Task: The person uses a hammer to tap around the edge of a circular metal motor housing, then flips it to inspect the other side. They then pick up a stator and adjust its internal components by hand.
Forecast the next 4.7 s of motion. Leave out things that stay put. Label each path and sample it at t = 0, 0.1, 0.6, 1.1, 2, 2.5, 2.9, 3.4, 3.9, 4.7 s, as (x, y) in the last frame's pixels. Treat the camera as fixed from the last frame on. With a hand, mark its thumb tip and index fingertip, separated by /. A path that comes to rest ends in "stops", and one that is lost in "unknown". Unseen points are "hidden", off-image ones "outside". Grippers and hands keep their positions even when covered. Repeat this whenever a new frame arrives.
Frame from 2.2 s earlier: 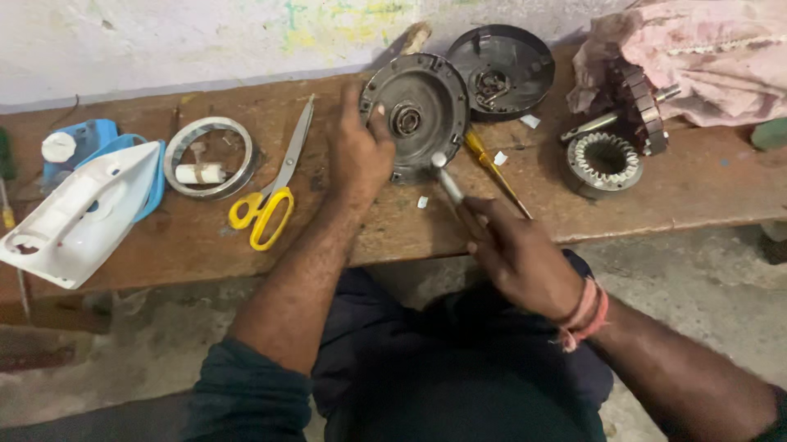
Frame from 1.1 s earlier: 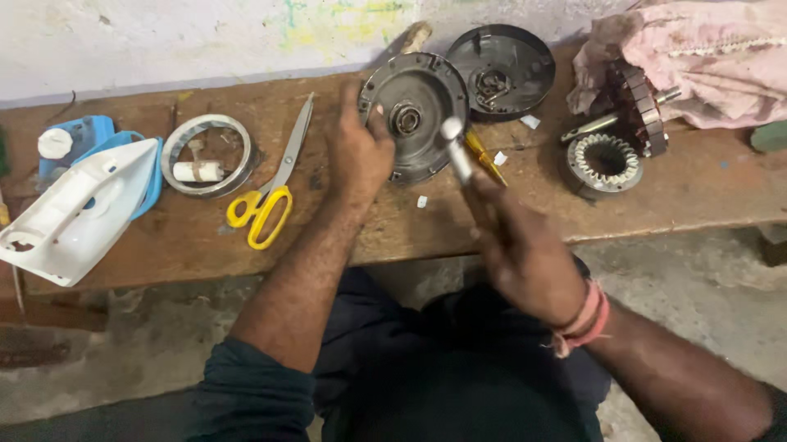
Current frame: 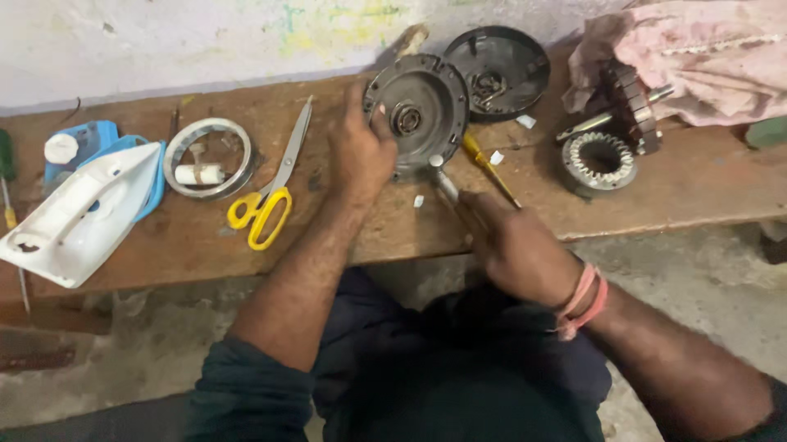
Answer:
small hammer with wooden handle: (465, 212) (469, 204) (490, 201) (474, 202) (471, 198) (478, 190) (489, 178) (488, 183) (473, 208) (471, 203)
left hand: (380, 109)/(367, 75) (379, 111)/(367, 78) (374, 111)/(355, 83) (380, 116)/(364, 93) (378, 116)/(356, 88) (378, 114)/(355, 89) (379, 107)/(364, 79) (376, 108)/(371, 92) (382, 121)/(369, 100) (380, 126)/(370, 104)
right hand: (465, 239)/(456, 200) (474, 228)/(469, 185) (486, 232)/(491, 175) (481, 244)/(481, 192) (485, 242)/(486, 196) (485, 233)/(489, 183) (486, 222)/(499, 169) (487, 227)/(501, 172) (484, 248)/(483, 198) (485, 247)/(481, 199)

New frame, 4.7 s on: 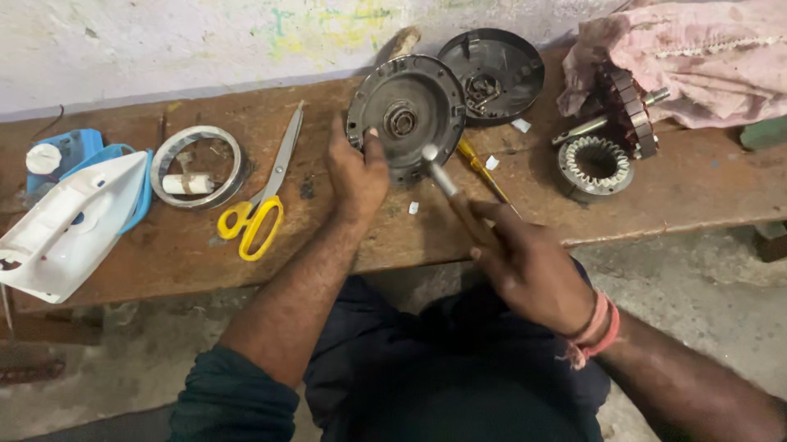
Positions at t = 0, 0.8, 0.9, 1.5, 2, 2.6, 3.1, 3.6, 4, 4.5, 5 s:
small hammer with wooden handle: (464, 210) (468, 215) (465, 210) (475, 193) (469, 199) (466, 199) (463, 213) (466, 210) (485, 188) (491, 192) (506, 185)
right hand: (478, 254)/(474, 206) (473, 250)/(465, 205) (478, 242)/(474, 198) (492, 241)/(491, 191) (485, 239)/(468, 189) (481, 239)/(479, 191) (472, 253)/(456, 203) (476, 244)/(461, 197) (482, 226)/(496, 170) (502, 237)/(504, 186) (515, 234)/(519, 179)

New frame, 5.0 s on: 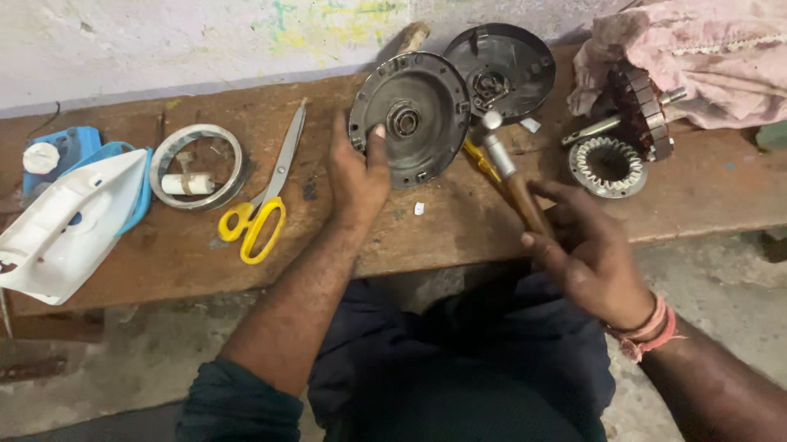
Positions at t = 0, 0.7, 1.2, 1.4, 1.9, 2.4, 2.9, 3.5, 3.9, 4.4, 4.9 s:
small hammer with wooden handle: (519, 192) (513, 173) (494, 182) (496, 181) (494, 179) (491, 181) (493, 204) (494, 196) (488, 196) (487, 197) (476, 218)
left hand: (378, 128)/(357, 105) (381, 130)/(369, 112) (347, 118)/(349, 95) (353, 121)/(355, 94) (380, 142)/(369, 104) (375, 145)/(364, 106) (377, 132)/(342, 103) (375, 139)/(345, 106) stops
right hand: (528, 243)/(533, 185) (508, 226)/(529, 164) (496, 233)/(510, 174) (496, 231)/(510, 172) (493, 233)/(509, 171) (493, 233)/(506, 172) (500, 251)/(503, 202) (507, 244)/(510, 196) (501, 242)/(502, 195) (500, 243)/(504, 194) (492, 259)/(474, 208)

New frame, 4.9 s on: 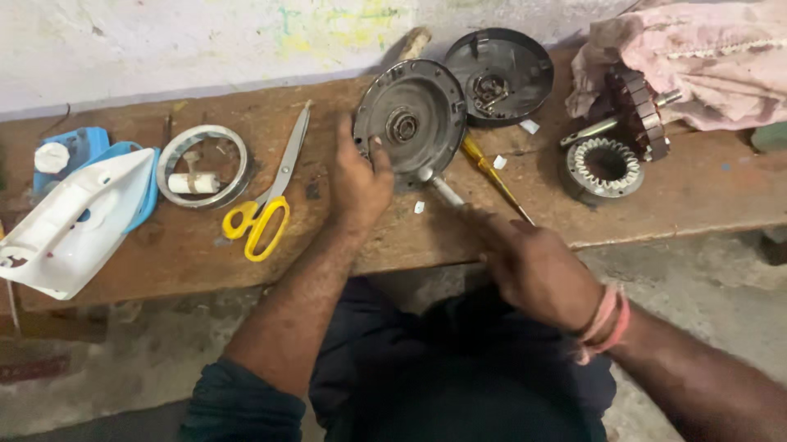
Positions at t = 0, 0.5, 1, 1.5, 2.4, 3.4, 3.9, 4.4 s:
round grey metal motor housing: (409, 124) (405, 125) (407, 126) (413, 119) (412, 120) (408, 120) (413, 119) (388, 130)
small hammer with wooden handle: (471, 217) (475, 205) (472, 218) (491, 210) (480, 203) (480, 198) (480, 202) (511, 178)
left hand: (376, 141)/(345, 107) (374, 141)/(348, 105) (374, 144)/(348, 114) (377, 130)/(355, 84) (377, 130)/(353, 88) (375, 132)/(350, 88) (376, 130)/(351, 91) (364, 142)/(344, 110)
right hand: (487, 257)/(469, 207) (490, 243)/(483, 189) (483, 246)/(475, 209) (500, 250)/(499, 201) (491, 246)/(484, 202) (491, 231)/(490, 183) (491, 236)/(477, 188) (505, 215)/(528, 162)

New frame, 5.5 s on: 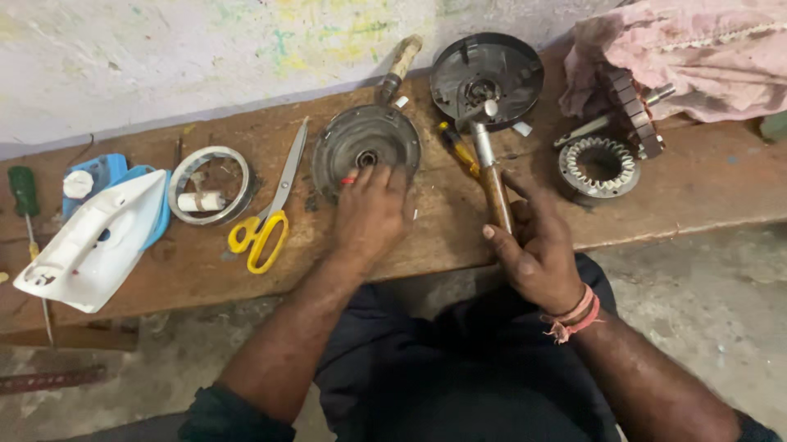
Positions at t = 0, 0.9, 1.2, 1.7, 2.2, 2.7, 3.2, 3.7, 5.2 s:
round grey metal motor housing: (365, 156) (372, 166) (381, 185) (381, 191) (380, 191) (379, 191) (375, 193) (373, 196) (371, 199)
small hammer with wooden handle: (493, 185) (501, 190) (509, 213) (489, 230) (478, 227) (496, 215) (468, 224) (463, 246) (474, 209)
left hand: (416, 191)/(404, 172) (412, 193)/(405, 165) (438, 218)/(426, 191) (439, 218)/(426, 190) (439, 218)/(425, 192) (435, 221)/(425, 194) (434, 219)/(423, 195) (431, 218)/(419, 193) (427, 227)/(417, 202)
right hand: (489, 231)/(507, 173) (497, 241)/(517, 176) (510, 247)/(506, 218) (479, 253)/(492, 214) (469, 248)/(478, 211) (488, 235)/(498, 198) (465, 251)/(470, 217) (455, 273)/(460, 234) (476, 230)/(476, 197)

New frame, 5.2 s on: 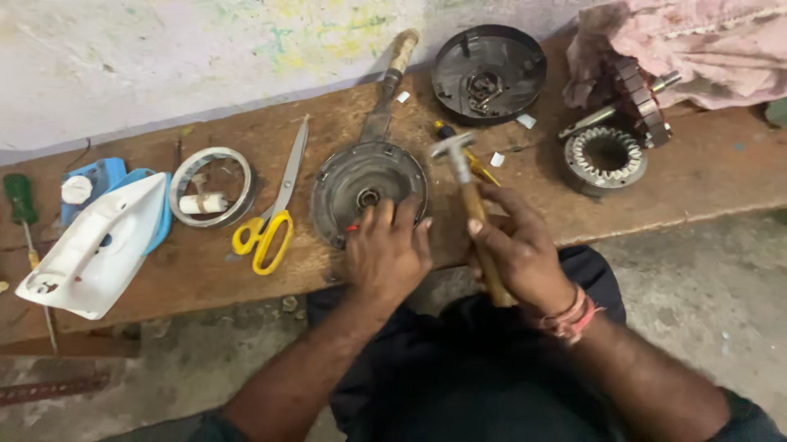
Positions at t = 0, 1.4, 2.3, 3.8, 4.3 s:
round grey metal motor housing: (369, 196) (364, 202) (382, 154) stops
small hammer with wooden handle: (473, 204) (481, 188) (481, 214) (464, 214) (497, 198)
left hand: (426, 223)/(416, 198) (335, 206)/(296, 185) (357, 127)/(355, 82) (360, 129)/(358, 83) (345, 139)/(332, 103)
right hand: (476, 225)/(475, 191) (476, 220)/(490, 167) (493, 257)/(489, 201) (475, 252)/(462, 204) (503, 238)/(503, 186)

